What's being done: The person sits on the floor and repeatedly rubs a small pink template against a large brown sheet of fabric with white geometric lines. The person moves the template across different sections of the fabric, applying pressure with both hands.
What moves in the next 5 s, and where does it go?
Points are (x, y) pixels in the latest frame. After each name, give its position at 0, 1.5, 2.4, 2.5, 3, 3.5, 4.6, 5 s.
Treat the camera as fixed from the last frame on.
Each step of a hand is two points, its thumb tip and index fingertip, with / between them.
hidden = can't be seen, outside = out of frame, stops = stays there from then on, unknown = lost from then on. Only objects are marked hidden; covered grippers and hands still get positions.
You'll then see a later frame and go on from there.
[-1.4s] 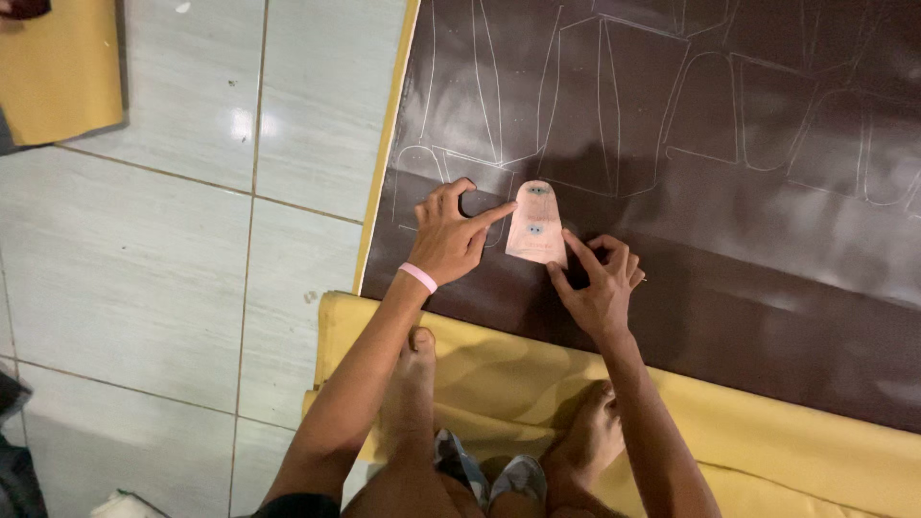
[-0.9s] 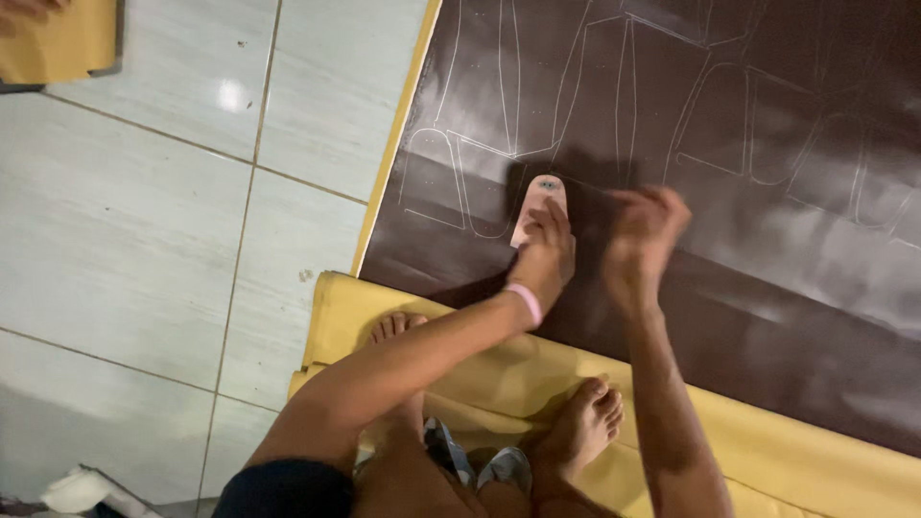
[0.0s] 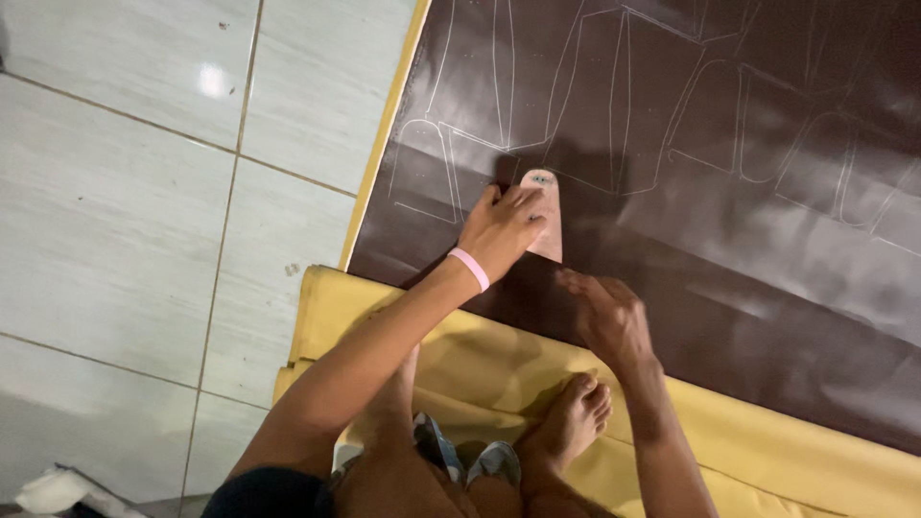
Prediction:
pink paper template: (544, 216) (547, 204) (545, 206) (548, 204) (567, 224) (597, 227) (592, 221) (591, 221)
thin marking pen: (561, 272) (565, 169) (559, 173) (563, 170) hidden hidden (680, 284) (678, 283)
left hand: (525, 233)/(533, 226) (528, 222)/(541, 214) (527, 224)/(546, 213) (534, 223)/(560, 213) (575, 229)/(553, 205) (551, 249)/(573, 217) (547, 243)/(566, 209) (550, 243)/(570, 208)
right hand: (584, 292)/(564, 279) (593, 173)/(582, 174) (589, 170)/(575, 168) (587, 169)/(576, 167) (623, 276)/(642, 259) (599, 274)/(625, 235) (590, 265)/(620, 227) (592, 265)/(621, 225)

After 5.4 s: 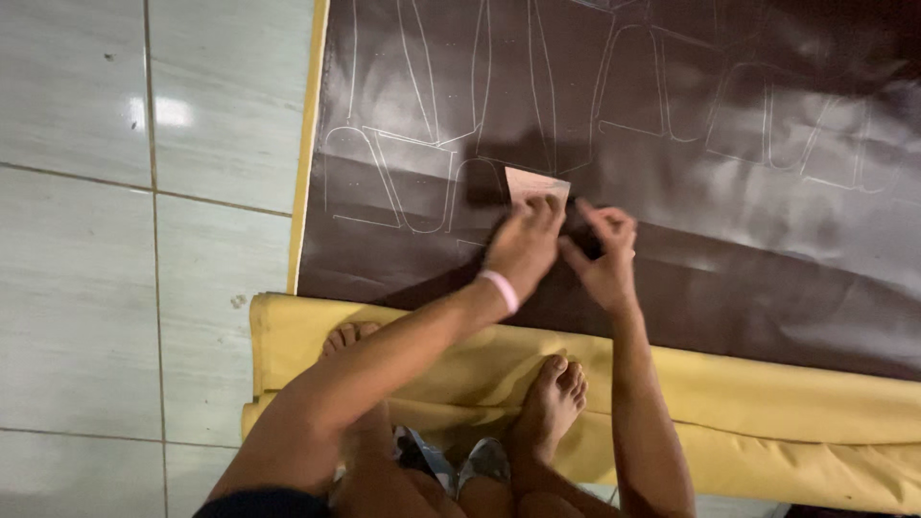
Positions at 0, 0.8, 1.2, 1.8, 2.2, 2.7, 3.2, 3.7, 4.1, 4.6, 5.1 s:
pink paper template: (537, 193) (525, 222) (529, 224) (551, 222) (551, 221) (546, 216) (543, 219) (535, 211) (553, 245) (536, 218) (533, 209)
thin marking pen: hidden hidden (578, 215) (544, 272) (562, 262) (562, 221) (557, 218) (644, 275) (627, 291) (618, 268) (617, 256)
left hand: (525, 231)/(536, 207) (543, 266)/(544, 239) (546, 268)/(547, 243) (533, 246)/(556, 216) (533, 254)/(547, 197) (533, 250)/(533, 178) (532, 251)/(533, 180) (517, 220)/(491, 213) (450, 345)/(447, 322) (458, 266)/(471, 248) (508, 238)/(517, 204)
right hand: (564, 238)/(588, 203) (521, 226)/(510, 198) (593, 220)/(578, 210) (576, 298)/(558, 284) (591, 277)/(575, 264) (590, 225)/(575, 221) (590, 226)/(572, 217) (669, 278)/(656, 279) (547, 283)/(580, 238) (527, 258)/(562, 212) (524, 251)/(556, 205)

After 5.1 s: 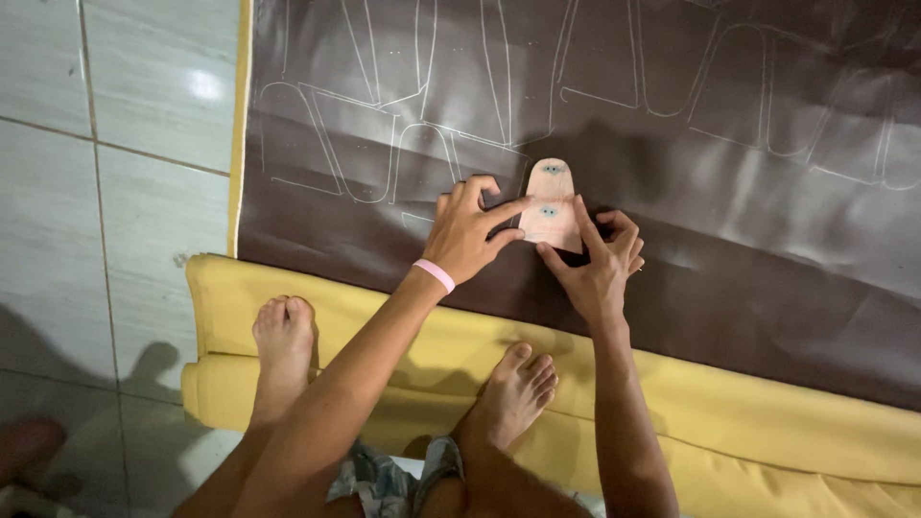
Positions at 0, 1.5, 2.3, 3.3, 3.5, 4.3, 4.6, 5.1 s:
pink paper template: (550, 207) (545, 198) (552, 202) (555, 199) (554, 197) (605, 181) (606, 164) (604, 162)
thin marking pen: (640, 266) hidden (590, 238) (565, 164) (557, 163) (662, 235) (697, 259) (698, 257)
left hand: (519, 236)/(530, 201) (544, 238)/(556, 214) (523, 215)/(546, 216) (525, 218)/(542, 215) (526, 218)/(547, 214) (566, 206)/(571, 160) (561, 197)/(572, 142) (561, 196)/(570, 140)
right hand: (539, 251)/(577, 204) (603, 209)/(580, 183) (621, 261)/(607, 242) (599, 170)/(585, 164) (587, 165)/(575, 163) (611, 222)/(646, 194) (606, 218)/(638, 184) (606, 215)/(635, 183)

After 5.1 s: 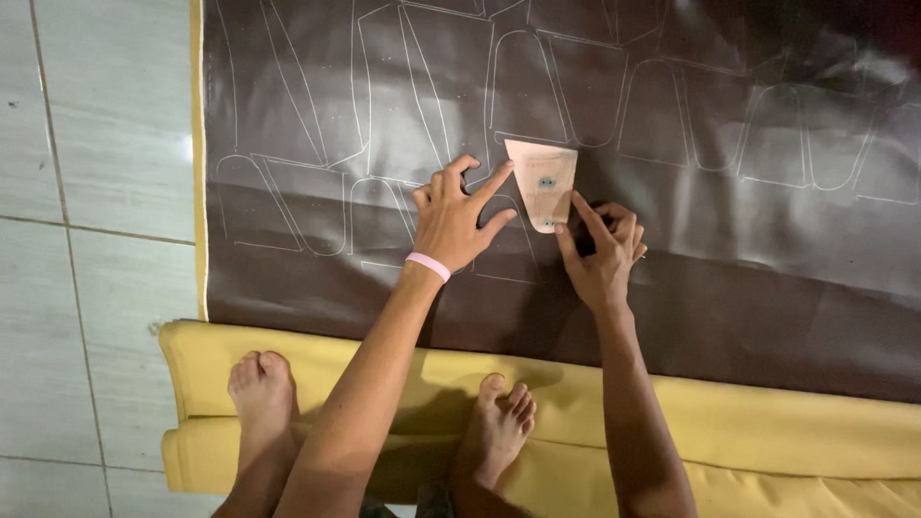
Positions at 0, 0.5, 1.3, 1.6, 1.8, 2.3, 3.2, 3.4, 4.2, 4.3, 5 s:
pink paper template: (544, 183) (542, 180) (536, 183) (535, 190) (536, 184) (518, 184) (518, 186) (524, 187) (526, 191) (528, 190) (460, 183)
thin marking pen: (642, 256) (641, 255) hidden hidden hidden (546, 164) (556, 232) (539, 236) (536, 193) (540, 195) (611, 224)
left hand: (511, 217)/(510, 167) (510, 216)/(510, 167) (535, 224)/(556, 194) (542, 237)/(555, 202) (542, 241)/(552, 214) (547, 223)/(545, 199) (504, 207)/(526, 167) (499, 211)/(521, 156) (505, 223)/(521, 151) (502, 225)/(520, 153) (496, 202)/(507, 181)
right hand: (556, 230)/(575, 199) (555, 227)/(574, 197) (648, 184)/(638, 179) (562, 253)/(541, 242) (536, 230)/(521, 220) (581, 181)/(552, 170) (585, 246)/(563, 240) (575, 245)/(558, 237) (568, 200)/(555, 192) (569, 204)/(555, 197) (644, 237)/(627, 233)

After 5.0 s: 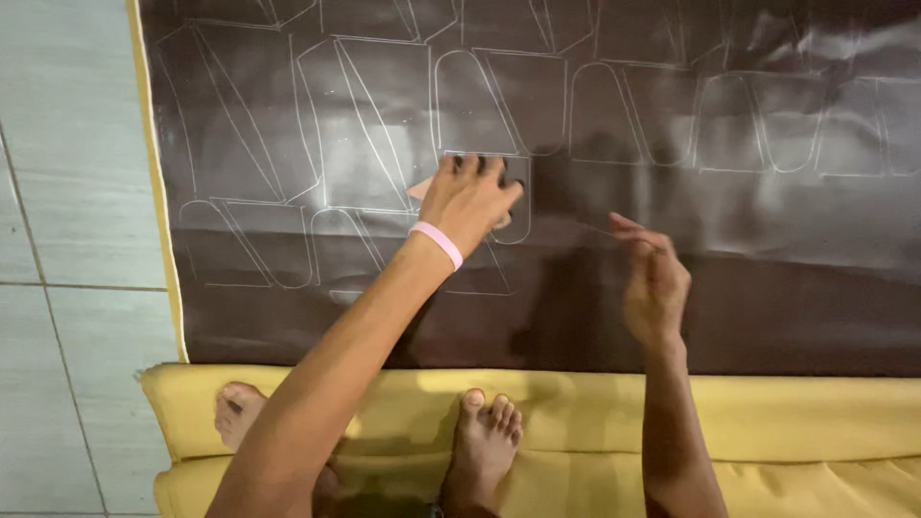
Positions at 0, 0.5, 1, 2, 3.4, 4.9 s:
pink paper template: (460, 199) (571, 229) (550, 215) (545, 206) (548, 205) (559, 206)
thin marking pen: (607, 232) (618, 266) (626, 295) (619, 291) (564, 176) (566, 229)
left hand: (496, 215)/(505, 194) (496, 222)/(507, 210) (494, 227)/(520, 214) (504, 226)/(519, 206) (524, 244)/(559, 212) (520, 247)/(558, 195)
right hand: (641, 242)/(623, 239) (554, 278)/(595, 237) (533, 263)/(574, 223) (530, 255)/(569, 215) (600, 195)/(578, 182) (591, 236)/(573, 235)

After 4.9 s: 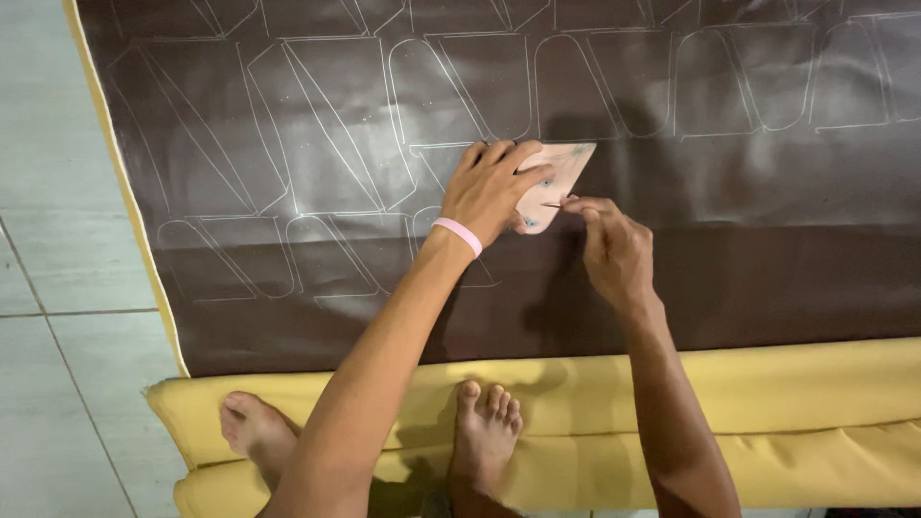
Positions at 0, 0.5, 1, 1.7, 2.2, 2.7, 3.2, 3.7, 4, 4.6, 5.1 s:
pink paper template: (551, 183) (548, 186) (549, 185) (586, 212) (574, 204) (571, 203) (580, 198) (587, 202) (583, 203) (586, 197) (590, 187)
thin marking pen: (558, 206) (561, 194) (561, 185) hidden hidden hidden (630, 177) (630, 183) (630, 186) (615, 238) (602, 199)
left hand: (515, 230)/(549, 171) (513, 233)/(544, 165) (516, 229)/(542, 170) (556, 249)/(555, 238) (522, 201)/(555, 193) (522, 201)/(556, 192) (570, 238)/(587, 211) (566, 241)/(598, 224) (598, 237)/(592, 215) (565, 217)/(574, 219) (561, 219)/(575, 209)
right hand: (586, 211)/(567, 212) (595, 197)/(578, 196) (597, 190)/(581, 186) (577, 252)/(622, 207) (562, 246)/(603, 204) (561, 244)/(602, 203) (627, 200)/(632, 191) (613, 224)/(600, 210) (652, 219)/(638, 192) (651, 255)/(631, 242) (637, 208)/(624, 199)

